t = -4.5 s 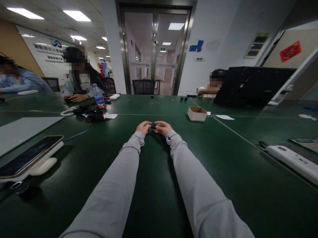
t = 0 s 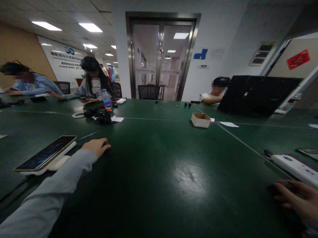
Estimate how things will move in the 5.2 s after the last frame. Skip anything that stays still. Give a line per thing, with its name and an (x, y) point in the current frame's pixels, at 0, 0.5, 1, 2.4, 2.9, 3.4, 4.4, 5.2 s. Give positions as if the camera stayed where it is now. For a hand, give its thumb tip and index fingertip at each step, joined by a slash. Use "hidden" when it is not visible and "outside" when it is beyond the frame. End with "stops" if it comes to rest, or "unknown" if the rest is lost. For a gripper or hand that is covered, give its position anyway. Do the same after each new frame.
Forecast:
small black camera lens module: (106, 143) (151, 130) (151, 130) (154, 128) stops
left hand: (110, 145)/(107, 146) (152, 129)/(150, 130) (152, 128)/(152, 128) (153, 127)/(151, 124) (153, 126)/(152, 127) (152, 125)/(151, 131) (151, 125)/(152, 126) (152, 127)/(152, 125)

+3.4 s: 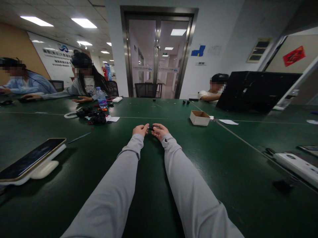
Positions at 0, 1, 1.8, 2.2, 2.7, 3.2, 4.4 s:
left hand: (148, 124)/(147, 131) (148, 125)/(149, 125) (149, 126)/(149, 125) (148, 125)/(150, 126) (148, 128)/(150, 125) (148, 127)/(150, 126) (149, 128)/(149, 123)

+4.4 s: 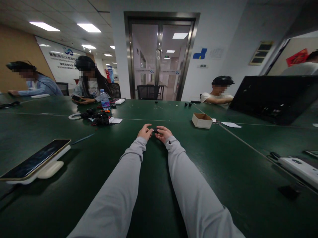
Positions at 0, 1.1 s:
left hand: (152, 130)/(151, 125) (153, 127)/(151, 133)

